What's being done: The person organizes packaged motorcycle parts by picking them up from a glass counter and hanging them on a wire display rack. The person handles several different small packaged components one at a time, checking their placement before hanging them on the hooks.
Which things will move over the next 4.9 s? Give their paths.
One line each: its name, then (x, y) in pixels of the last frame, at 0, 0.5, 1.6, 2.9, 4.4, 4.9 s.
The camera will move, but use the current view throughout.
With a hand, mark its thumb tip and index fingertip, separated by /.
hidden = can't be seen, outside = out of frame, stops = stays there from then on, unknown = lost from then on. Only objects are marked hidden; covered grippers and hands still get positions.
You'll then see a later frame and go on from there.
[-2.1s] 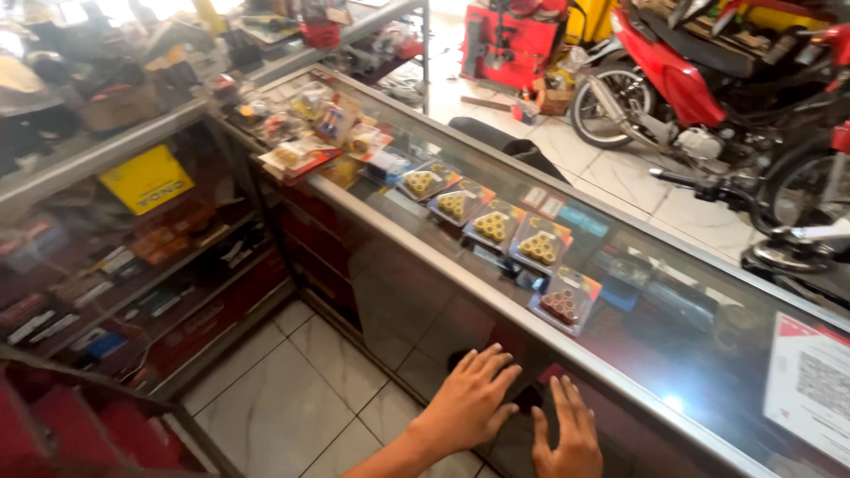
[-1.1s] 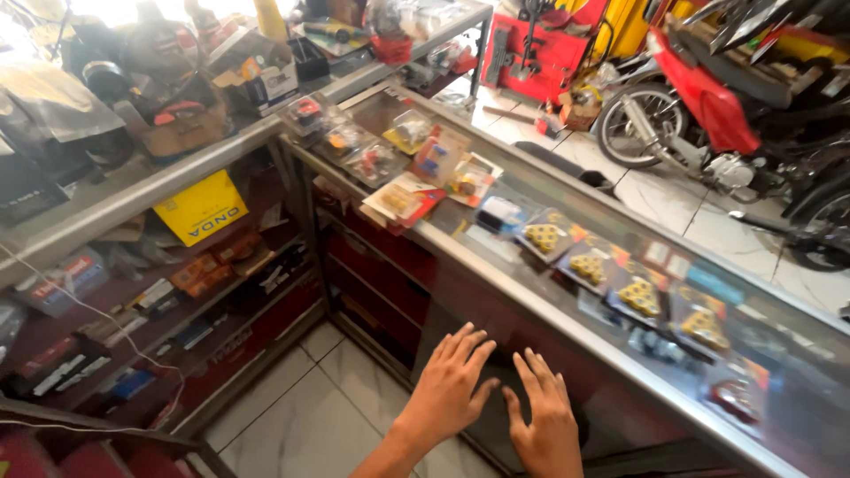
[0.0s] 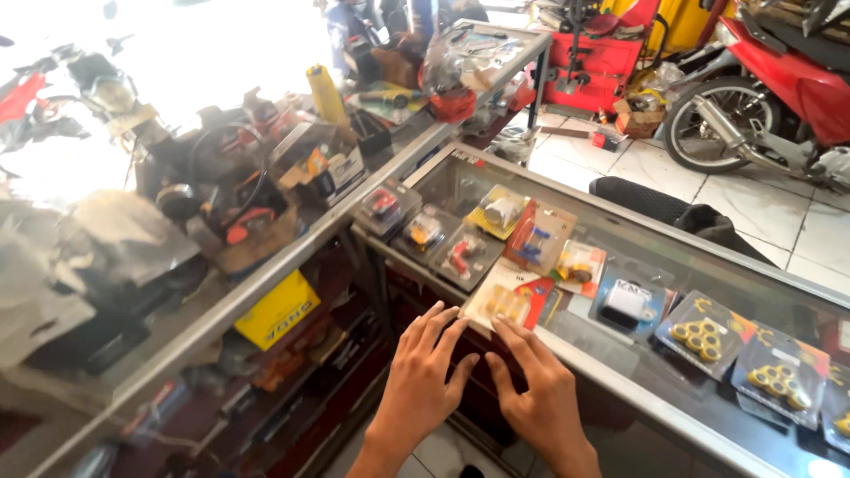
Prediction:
yellow blister pack with silver part: (499, 211) (499, 211) (482, 199) (504, 194) outside outside
orange blister pack with blue part: (539, 239) (539, 239) (514, 213) hidden (499, 229) hidden
left hand: (473, 359)/(464, 317) (506, 251)/(505, 226) (504, 223)/(486, 186) (509, 241)/(488, 166) outside outside
right hand: (492, 358)/(497, 319) (529, 270)/(533, 232) (518, 235)/(521, 199) (505, 223)/(536, 205) outside outside

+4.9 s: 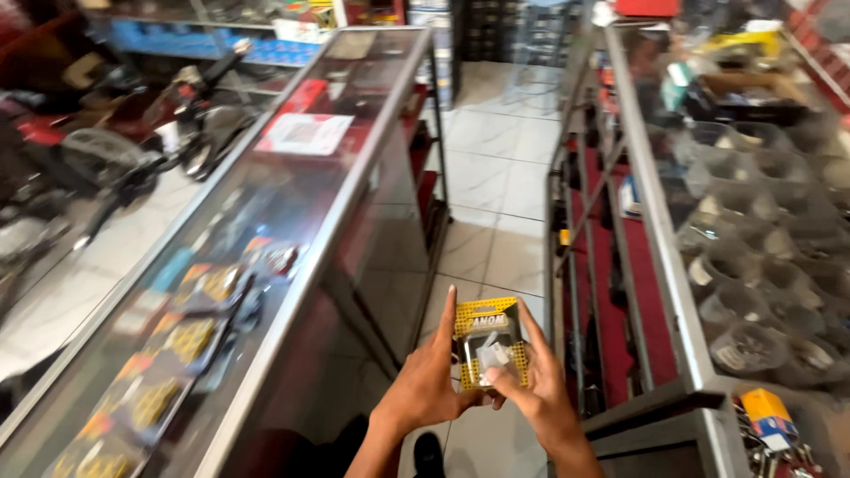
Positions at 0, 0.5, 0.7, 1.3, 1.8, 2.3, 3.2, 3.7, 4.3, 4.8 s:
yellow blister pack with silver part: (490, 344) (503, 274) (505, 247) (552, 188) (609, 125) (649, 98) (621, 31) outside outside outside
left hand: (487, 401)/(449, 288) (496, 318)/(493, 227) (497, 281)/(500, 205) (535, 212)/(533, 152) (598, 131)/(596, 115) (635, 106)/(640, 87) (628, 20)/(629, 23) outside outside outside
right hand: (493, 370)/(521, 300) (497, 292)/(531, 249) (498, 264)/(536, 228) (546, 196)/(584, 179) (606, 127)/(644, 115) (644, 98)/(684, 91) (614, 33)/(650, 21) outside outside outside

